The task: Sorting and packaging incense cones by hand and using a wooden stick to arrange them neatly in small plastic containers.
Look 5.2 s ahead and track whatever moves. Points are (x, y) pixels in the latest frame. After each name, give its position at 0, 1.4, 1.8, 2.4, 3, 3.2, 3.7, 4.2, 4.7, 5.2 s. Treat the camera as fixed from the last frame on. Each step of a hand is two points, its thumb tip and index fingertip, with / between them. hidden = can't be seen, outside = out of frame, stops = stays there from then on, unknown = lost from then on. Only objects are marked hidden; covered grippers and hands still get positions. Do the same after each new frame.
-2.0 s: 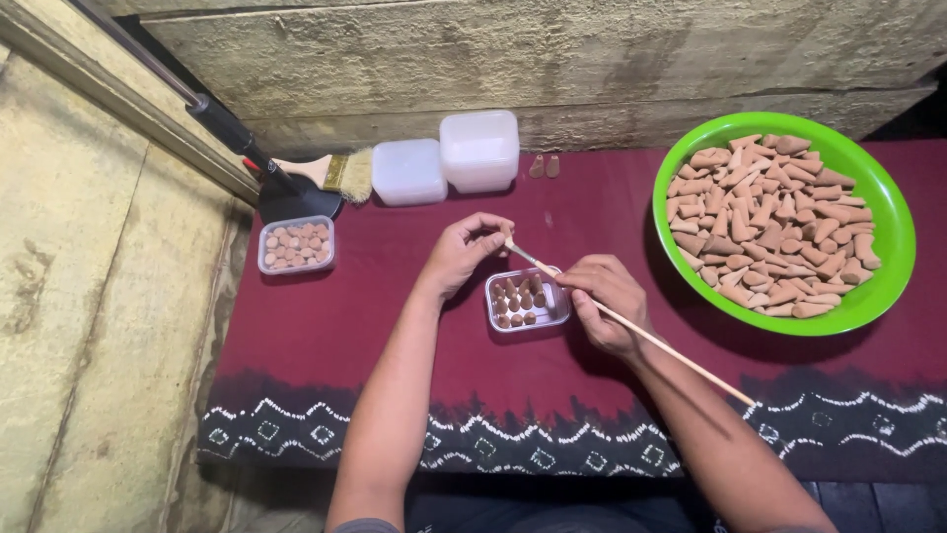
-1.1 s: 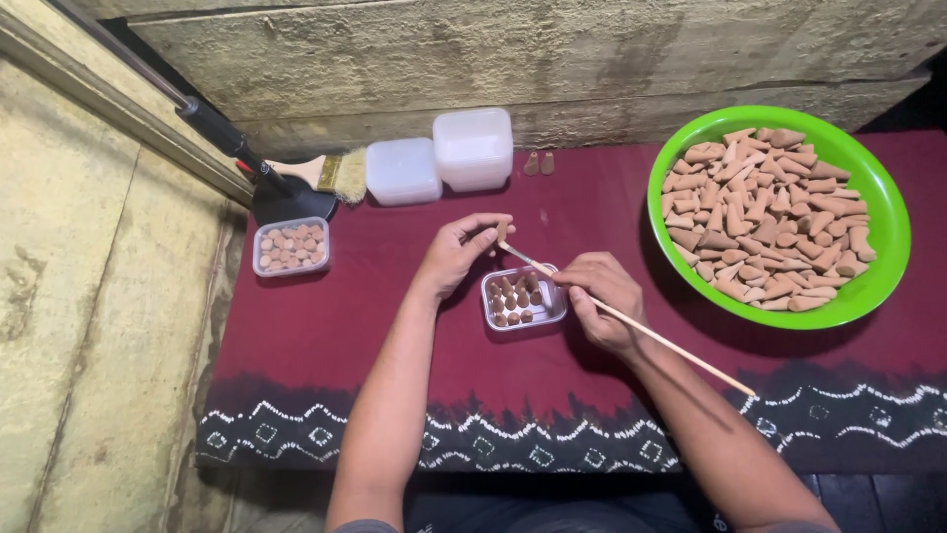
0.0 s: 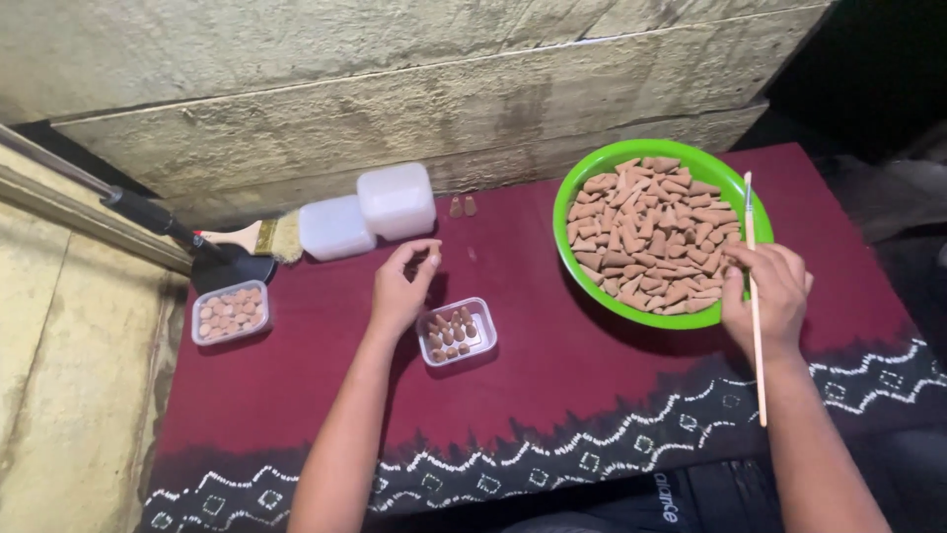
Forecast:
thin long-handled wooden brush: (755, 299) (737, 329) (559, 301) (537, 299) (542, 311) stops
tan incense cone: (435, 252) (746, 248) stops
tan incense cone: hidden (484, 224) (431, 253) (434, 259) stops
left hand: (434, 257)/(439, 245) (485, 231)/(491, 214) (425, 257)/(428, 241) (435, 265)/(433, 248) stops
right hand: (737, 272)/(725, 253) (705, 286)/(696, 259) (518, 283)/(512, 272) (510, 282)/(495, 274) (508, 291)/(497, 287) (505, 293)/(494, 289) (506, 295)/(492, 288) (500, 301)/(488, 296) (504, 296)/(490, 286) (500, 300)/(490, 296)

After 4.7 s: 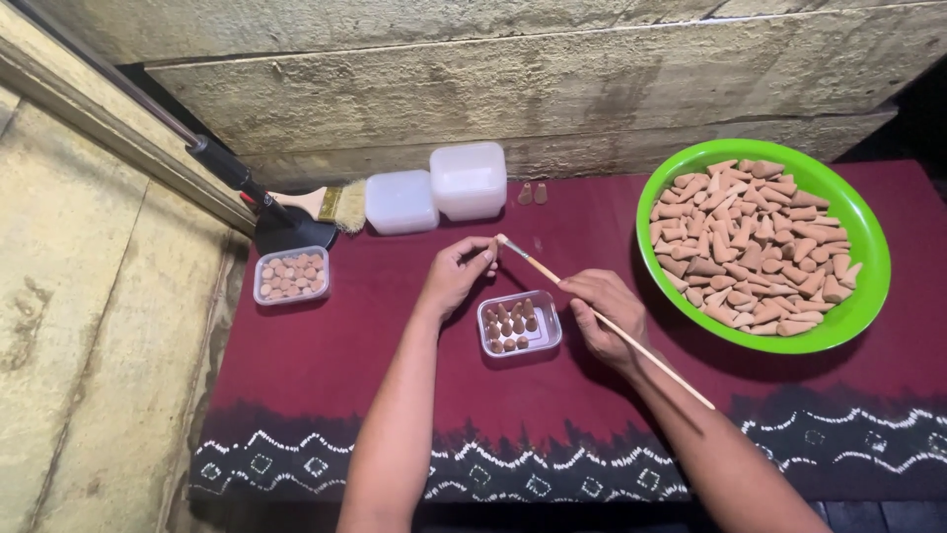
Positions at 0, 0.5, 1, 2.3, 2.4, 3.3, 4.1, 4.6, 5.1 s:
right hand: (575, 298)/(560, 285) (570, 302)/(557, 296) (577, 295)/(562, 287) (571, 301)/(556, 296) (574, 299)/(559, 293) (564, 305)/(551, 297) (558, 313)/(545, 305) (561, 310)/(548, 300) (572, 304)/(559, 294)

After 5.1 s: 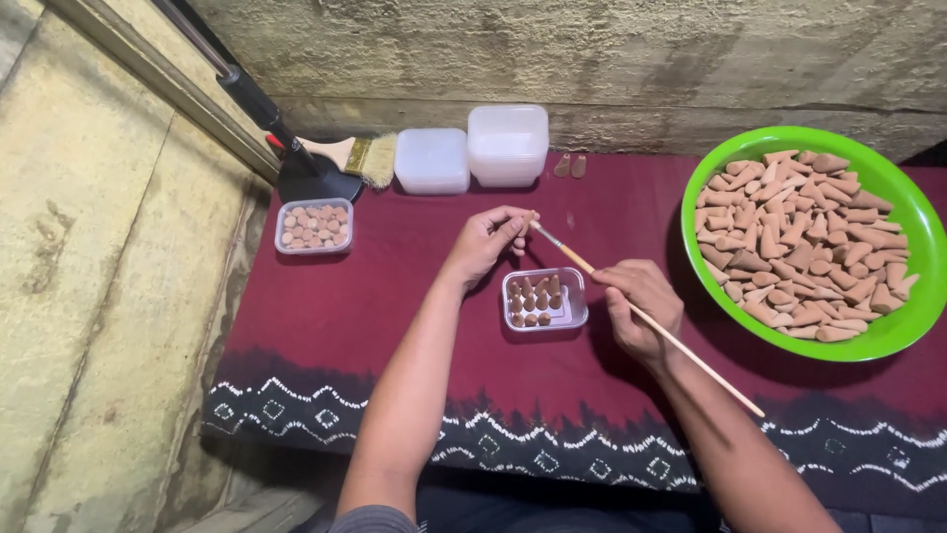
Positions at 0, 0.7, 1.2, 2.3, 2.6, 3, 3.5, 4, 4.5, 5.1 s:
left hand: (521, 216)/(533, 214) (527, 223)/(535, 215) (525, 221)/(534, 216) (531, 226)/(536, 219) (531, 229)/(538, 220) (535, 230)/(538, 214) (525, 224)/(529, 210) (526, 219)/(532, 209) (525, 219)/(530, 214) (539, 234)/(540, 225)

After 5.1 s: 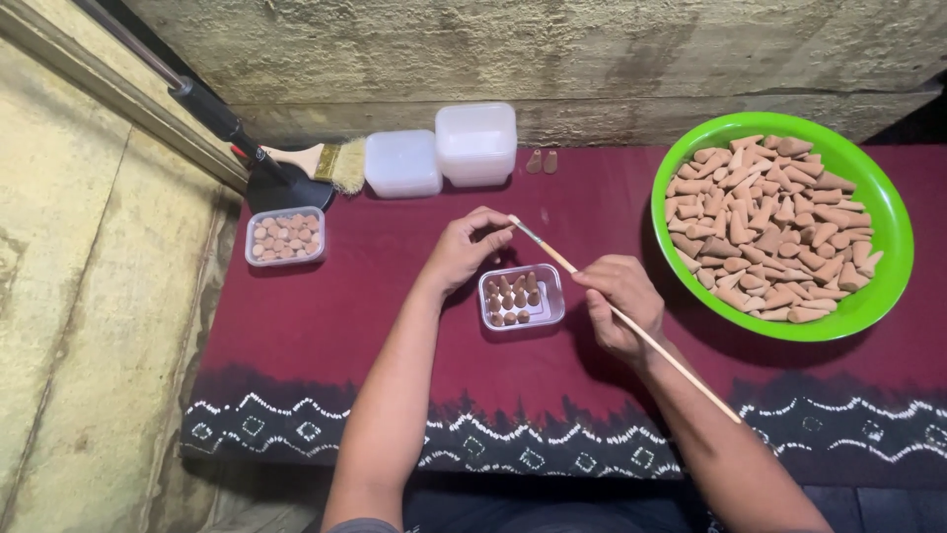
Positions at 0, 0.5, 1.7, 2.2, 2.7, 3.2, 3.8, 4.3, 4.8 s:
thin long-handled wooden brush: (629, 324) (638, 306) (623, 280) (625, 281) (625, 281) (625, 281) (624, 311) (629, 319) (628, 317)
tan incense cone: (507, 224) (495, 220) (539, 309) (531, 304) (530, 306) (532, 309) (536, 320) stops
left hand: (513, 231)/(514, 222) (492, 221)/(498, 213) (550, 321)/(550, 312) (541, 324)/(537, 320) (539, 323)/(534, 319) (536, 313)/(534, 308) (419, 274)/(429, 255) (441, 276)/(457, 269) (448, 277)/(461, 270)
right hand: (588, 289)/(574, 279) (603, 274)/(586, 269) (587, 265)/(571, 255) (588, 264)/(572, 256) (587, 262)/(570, 254) (587, 263)/(570, 255) (591, 285)/(573, 281) (600, 296)/(583, 292) (599, 293)/(582, 290)

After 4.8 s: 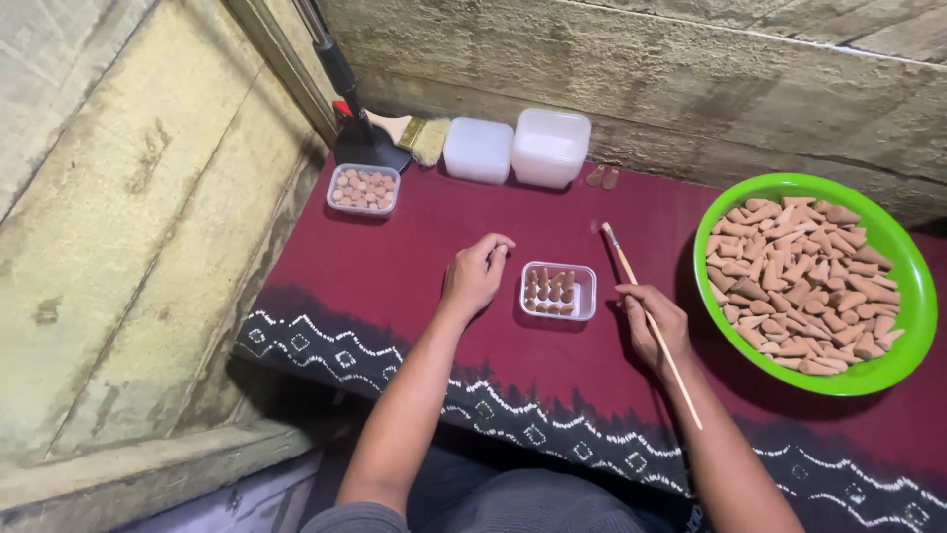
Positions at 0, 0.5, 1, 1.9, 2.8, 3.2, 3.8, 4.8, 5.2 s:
thin long-handled wooden brush: (651, 324) (718, 389) (875, 408) (868, 406) (867, 401) (868, 403) (883, 414) (692, 306) (645, 248)
tan incense cone: hidden hidden hidden hidden hidden hidden (837, 264) (527, 191) (526, 195)
left hand: (500, 250)/(512, 246) (501, 249)/(509, 251) (643, 276)/(662, 272) (860, 235)/(867, 226) (800, 350)/(832, 318) (818, 352)/(823, 337) (839, 277)/(832, 269) (528, 189)/(535, 183) (521, 194)/(527, 187)
right hand: (630, 297)/(615, 290) (698, 361)/(696, 342) (864, 385)/(853, 368) (859, 387)/(843, 373) (860, 386)/(844, 373) (861, 388)/(844, 374) (877, 381)/(856, 371) (660, 278)/(652, 250) (615, 221)/(604, 213)

